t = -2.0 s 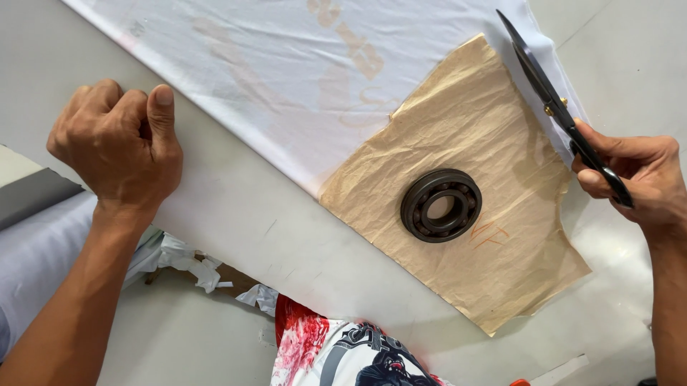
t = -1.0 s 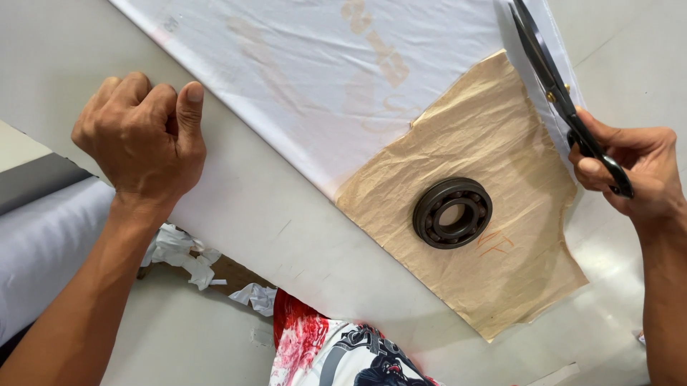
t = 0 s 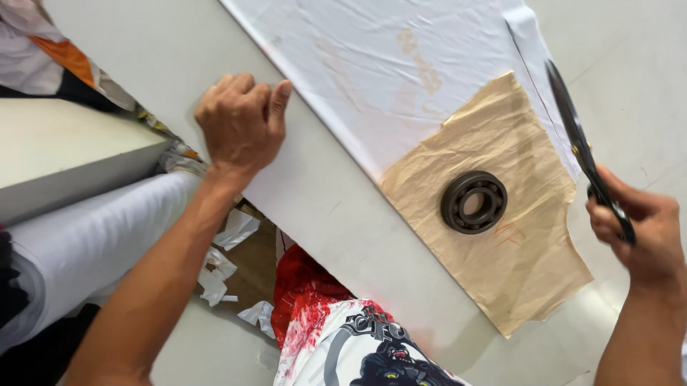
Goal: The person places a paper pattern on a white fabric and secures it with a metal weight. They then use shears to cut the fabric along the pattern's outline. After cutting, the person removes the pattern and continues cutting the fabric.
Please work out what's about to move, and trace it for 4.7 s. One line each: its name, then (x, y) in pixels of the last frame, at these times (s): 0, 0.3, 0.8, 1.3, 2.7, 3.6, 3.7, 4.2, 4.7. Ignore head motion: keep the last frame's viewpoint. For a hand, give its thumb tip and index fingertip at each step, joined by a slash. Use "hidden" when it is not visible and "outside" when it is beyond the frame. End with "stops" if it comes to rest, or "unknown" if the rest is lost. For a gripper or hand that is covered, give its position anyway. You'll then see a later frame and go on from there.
black tailor's shears: (582, 150) (522, 210) (311, 220) (273, 232) (205, 94) (237, 63) (235, 66) (254, 47) (270, 34)
left hand: (289, 87)/(259, 120) (245, 79)/(239, 114) (245, 94)/(235, 132) outside (241, 7)/outside (242, 11)/outside (242, 12)/outside (243, 13)/outside (245, 17)/outside
right hand: (592, 215)/(597, 166) (487, 276)/(524, 232) (285, 299)/(322, 229) (241, 291)/(282, 241) (132, 121)/(193, 111) (165, 90)/(223, 85) (162, 90)/(223, 89) (185, 72)/(241, 70) (207, 63)/(259, 51)

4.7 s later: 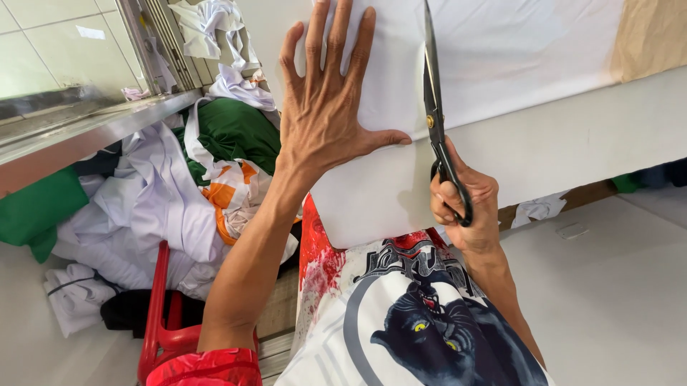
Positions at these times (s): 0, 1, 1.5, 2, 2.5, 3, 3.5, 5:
black tailor's shears: (435, 122) (433, 89) (432, 77) (426, 57) (422, 32) (424, 11) outside (431, 1)
left hand: (422, 140)/(370, 14) (419, 141)/(368, 13) (409, 143)/(365, 12) (409, 144)/(363, 12) (409, 141)/(362, 11) (408, 143)/(361, 13) (408, 144)/(360, 14) (414, 137)/(362, 16)
right hand: (438, 186)/(445, 140) (447, 156)/(443, 112) (446, 145)/(441, 99) (439, 126)/(441, 79) (435, 104)/(440, 56) (446, 79)/(445, 91) (446, 64)/(444, 65) (443, 61)/(439, 9)

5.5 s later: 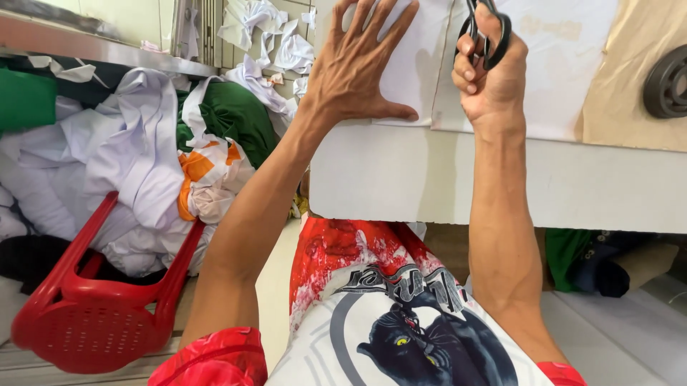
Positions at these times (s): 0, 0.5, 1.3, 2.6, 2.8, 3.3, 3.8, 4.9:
black tailor's shears: (483, 24) (467, 13) (375, 105) outside outside outside outside outside
wide white fabric offcut: (413, 59) (414, 27) (399, 87) hidden hidden hidden hidden hidden
left hand: (418, 116)/(414, 4) (418, 72)/(406, 7) (349, 73)/(343, 90) outside outside outside outside outside
right hand: (481, 11)/(480, 36) (447, 1)/outside (336, 150)/(377, 123) outside outside outside outside outside

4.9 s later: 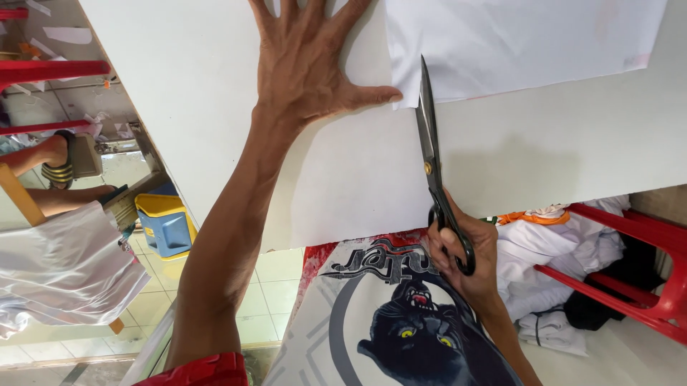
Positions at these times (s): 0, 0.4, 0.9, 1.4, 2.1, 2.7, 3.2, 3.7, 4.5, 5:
black tailor's shears: (432, 168) (434, 164) (428, 136) (427, 115) (428, 91) (426, 69) (426, 53) (429, 41) (420, 43) (506, 159)
narrow white fabric strip: (404, 51) (404, 51) (404, 51) (404, 51) (404, 51) (404, 51) (404, 51) (404, 51) (393, 25) outside
left hand: (406, 99)/outside (408, 96)/outside (410, 95)/outside (410, 91)/outside (409, 88)/outside (410, 89)/outside (407, 88)/outside (408, 85)/outside (396, 48)/outside (282, 48)/(312, 9)
right hand: (441, 234)/(438, 188) (444, 227)/(439, 183) (426, 203)/(435, 158) (433, 181)/(435, 140) (430, 161)/(433, 118) (432, 139)/(430, 100) (436, 122)/(435, 86) (437, 113)/(436, 77) (420, 113)/(429, 71) (508, 222)/(518, 183)

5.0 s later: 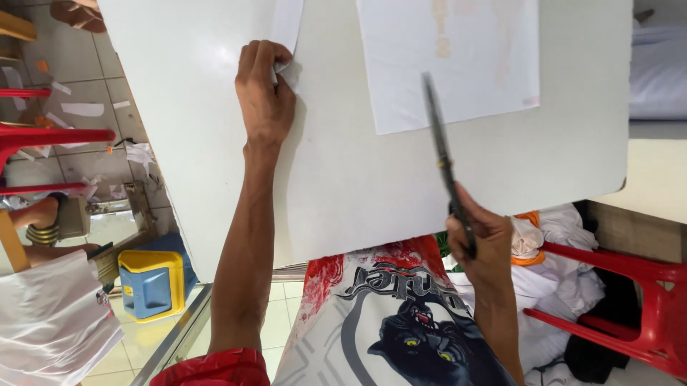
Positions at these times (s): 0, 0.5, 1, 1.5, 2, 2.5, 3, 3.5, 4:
black tailor's shears: (444, 164) (607, 131) (633, 126) (643, 83) (640, 53) outside outside outside outside
narrow white fabric strip: (287, 30) (316, 230) hidden hidden hidden hidden hidden hidden hidden
left hand: (268, 88)/(289, 60) (399, 273)/(385, 259) (564, 256)/(554, 236) (557, 205)/(554, 196) (545, 146)/(535, 154) (498, 138)/(495, 177) (511, 149)/(501, 172) (474, 147)/(489, 177) (461, 191)/(461, 198)
right hand: (455, 215)/(458, 183) (583, 176)/(606, 152) (624, 172)/(644, 140) (622, 141)/(649, 100) (638, 104)/(650, 58) outside outside outside outside

